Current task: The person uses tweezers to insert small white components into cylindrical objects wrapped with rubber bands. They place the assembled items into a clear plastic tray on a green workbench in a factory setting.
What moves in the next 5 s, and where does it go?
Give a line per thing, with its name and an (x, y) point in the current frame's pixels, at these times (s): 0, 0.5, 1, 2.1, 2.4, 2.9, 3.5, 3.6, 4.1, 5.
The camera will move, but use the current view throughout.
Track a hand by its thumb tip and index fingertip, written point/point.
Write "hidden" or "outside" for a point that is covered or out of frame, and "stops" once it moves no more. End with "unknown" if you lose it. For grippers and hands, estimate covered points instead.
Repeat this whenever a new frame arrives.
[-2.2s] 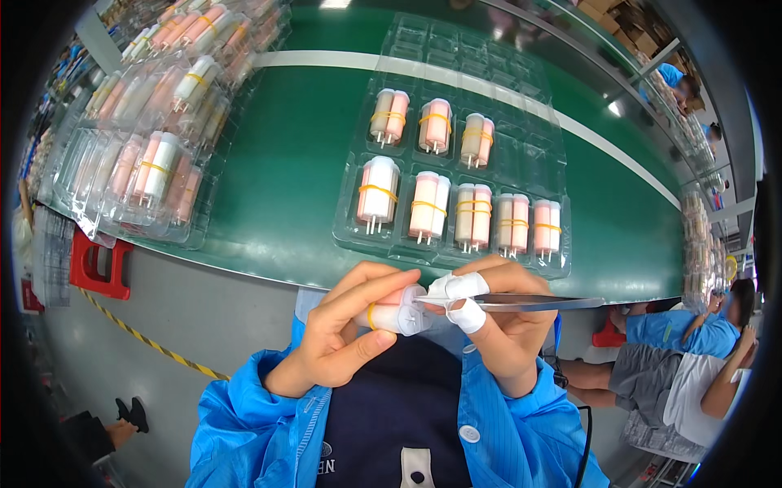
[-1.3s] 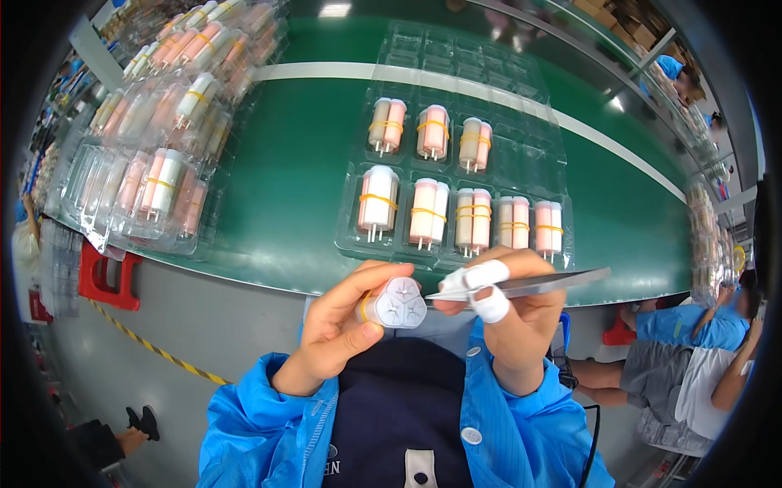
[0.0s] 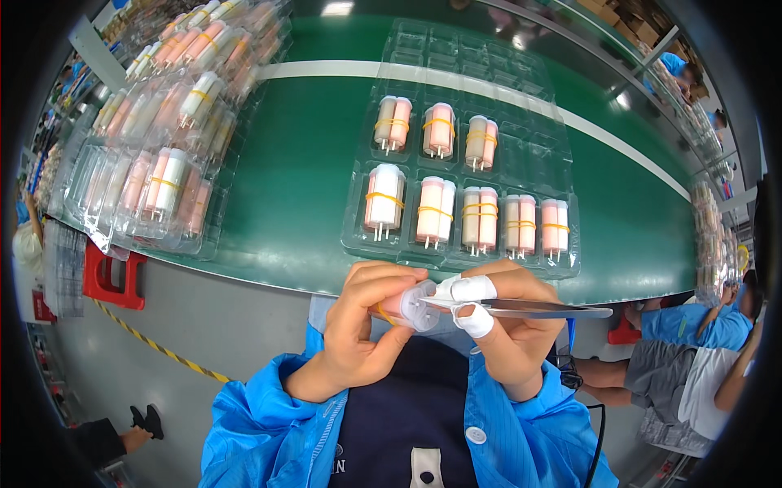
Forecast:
rubber-banded bundle of three pastel cylinders: (403, 306) (404, 306) (405, 307) (409, 306) (407, 307) (403, 303) (404, 300) (403, 301) (401, 307) (388, 300)
metal tweezers: (514, 309) (513, 307) (513, 307) (514, 302) (527, 298) (525, 315) (516, 332) (512, 337) (523, 319) (513, 287)
left hand: (418, 319)/(406, 282) (417, 316)/(409, 284) (414, 314)/(412, 283) (411, 315)/(420, 280) (419, 330)/(410, 278) (410, 334)/(413, 270) (409, 329)/(421, 252) (410, 329)/(422, 250) (407, 325)/(401, 258) (402, 312)/(415, 273)
right hand: (456, 312)/(463, 285) (455, 309)/(460, 284) (458, 309)/(463, 288) (457, 303)/(452, 288) (476, 303)/(478, 282) (466, 323)/(471, 295) (450, 345)/(460, 316) (446, 349)/(457, 320) (464, 327)/(469, 297) (462, 297)/(467, 272)

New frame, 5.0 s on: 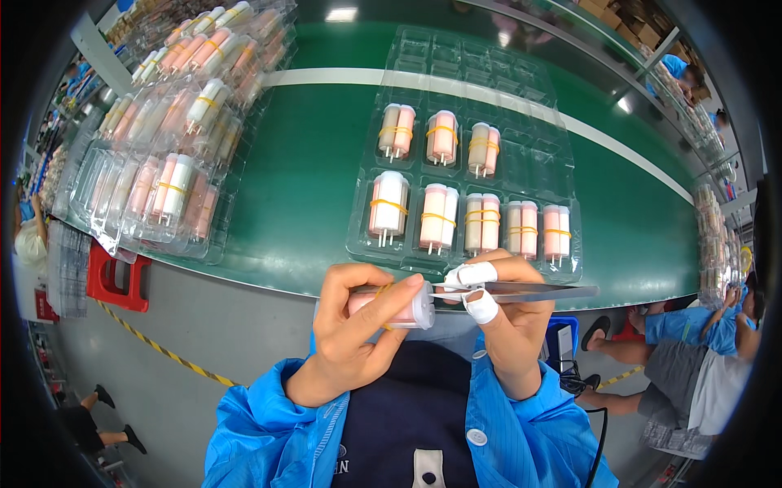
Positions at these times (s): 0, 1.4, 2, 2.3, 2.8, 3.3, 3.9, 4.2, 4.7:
rubber-banded bundle of three pastel cylinders: (391, 305) (389, 309) (407, 307) (409, 307) (406, 307) (403, 302) (405, 312) stops
metal tweezers: (513, 292) (512, 307) (516, 314) (514, 313) (515, 310) (511, 309) (521, 282) (513, 309) (514, 326)
left hand: (405, 316)/(418, 278) (403, 319)/(412, 302) (413, 322)/(405, 283) (413, 322)/(405, 285) (414, 321)/(406, 285) (414, 319)/(407, 282) (415, 329)/(401, 286) (418, 333)/(396, 284) (400, 338)/(414, 272)
right hand: (463, 302)/(469, 277) (458, 312)/(466, 287) (462, 315)/(467, 291) (458, 313)/(464, 289) (459, 308)/(460, 288) (453, 302)/(452, 285) (471, 294)/(466, 276) (460, 322)/(463, 295) (451, 336)/(454, 309)

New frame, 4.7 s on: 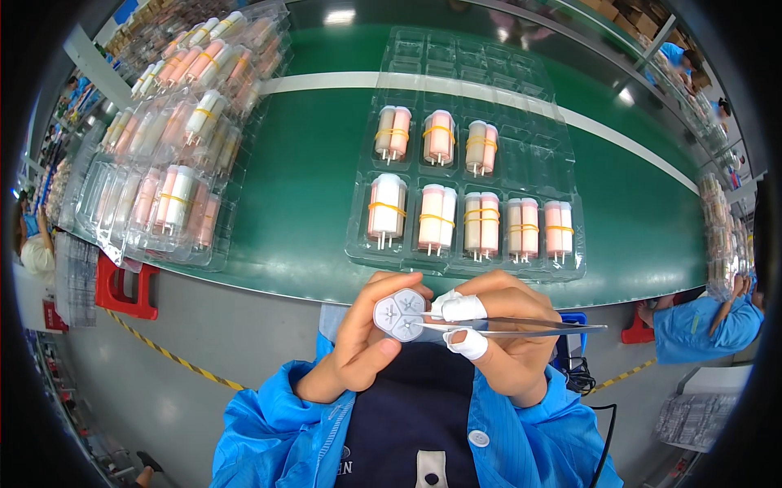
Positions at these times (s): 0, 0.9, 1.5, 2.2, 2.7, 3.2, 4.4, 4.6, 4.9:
rubber-banded bundle of three pastel cylinders: (401, 315) (404, 313) (403, 313) (402, 313) (403, 312) (412, 318) (353, 281) (333, 280) (348, 277)
metal tweezers: (513, 326) (519, 306) (508, 316) (503, 314) (503, 318) (507, 294) (619, 267) stops
left hand: (399, 339)/(413, 273) (406, 323)/(400, 290) (413, 316)/(391, 300) (407, 313)/(390, 299) (402, 313)/(394, 296) (408, 315)/(407, 303) (363, 313)/(347, 233) (347, 312)/(335, 229) (367, 298)/(341, 235)
right hand: (449, 337)/(451, 310) (466, 312)/(469, 288) (447, 322)/(454, 295) (447, 319)/(448, 296) (443, 315)/(447, 298) (449, 312)/(443, 300) (619, 259)/(614, 242) stops

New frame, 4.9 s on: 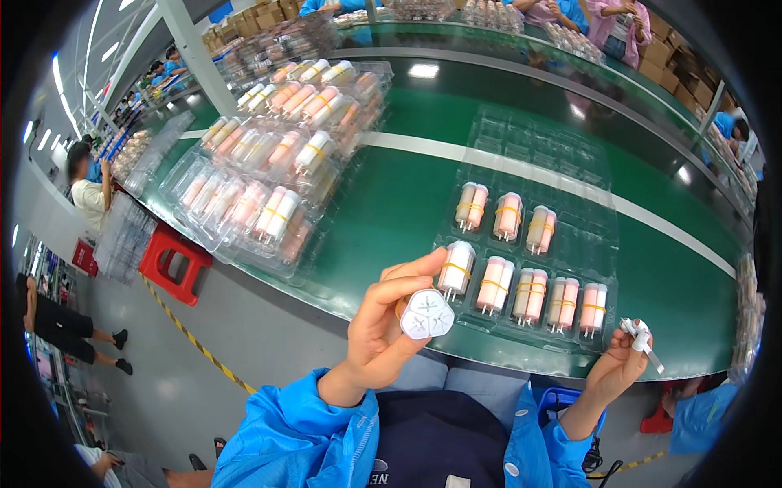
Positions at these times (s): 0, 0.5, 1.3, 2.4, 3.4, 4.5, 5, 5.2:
rubber-banded bundle of three pastel cylinders: (424, 314) (430, 314) (432, 311) (428, 315) (425, 313) (447, 352) (462, 358) (461, 359)
metal tweezers: (643, 345) (643, 346) (644, 346) (644, 345) (644, 342) (614, 376) (543, 364) (541, 362)
left hand: (434, 333)/(427, 281) (440, 333)/(424, 283) (443, 340)/(425, 279) (427, 346)/(427, 279) (452, 345)/(417, 283) (470, 382)/(451, 331) (468, 380)/(475, 332) (469, 381)/(477, 334)
right hand: (643, 338)/(642, 322) (642, 339)/(642, 323) (642, 339)/(642, 323) (641, 338)/(641, 323) (640, 336)/(641, 321) (599, 365)/(608, 348) (500, 364)/(509, 342) (499, 362)/(507, 341)

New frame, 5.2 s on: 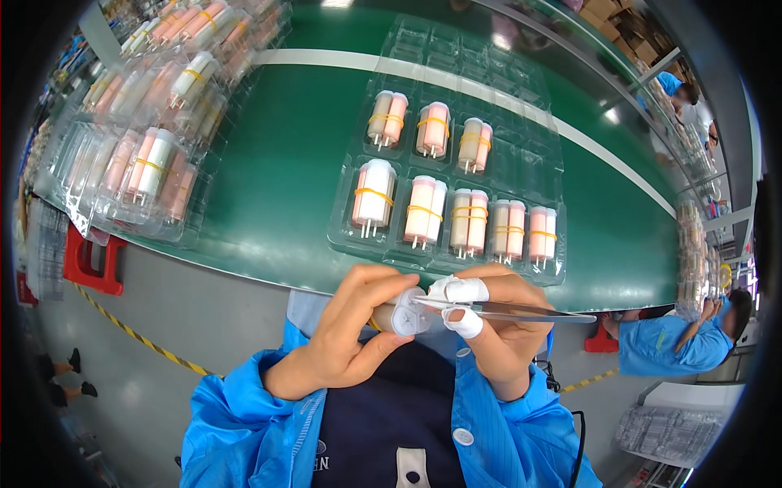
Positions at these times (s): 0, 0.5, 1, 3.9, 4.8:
left hand: (412, 337)/(412, 279) (414, 334)/(415, 278) (412, 334)/(413, 276) (401, 306)/(394, 280) (395, 301)/(395, 278)

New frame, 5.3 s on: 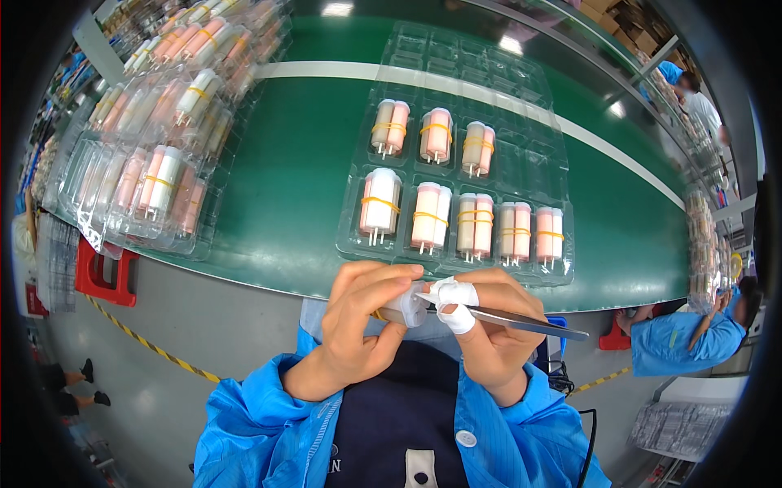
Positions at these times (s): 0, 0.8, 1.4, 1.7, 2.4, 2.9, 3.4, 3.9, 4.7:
metal tweezers: (503, 318) (540, 286) (526, 292) (523, 295) (516, 296) (514, 297) (506, 295) (516, 298) (603, 264)
left hand: (404, 305)/(404, 281) (420, 324)/(401, 262) (402, 321)/(410, 264) (386, 311)/(413, 258) (373, 302)/(416, 255) (384, 304)/(419, 258) (416, 317)/(397, 257) (414, 314)/(396, 257) (544, 166)/(529, 133)
right hand: (442, 307)/(449, 289) (501, 288)/(503, 269) (482, 300)/(488, 276) (478, 303)/(484, 279) (471, 307)/(478, 280) (467, 308)/(474, 282) (457, 306)/(464, 280) (477, 302)/(486, 277) (588, 248)/(591, 240)

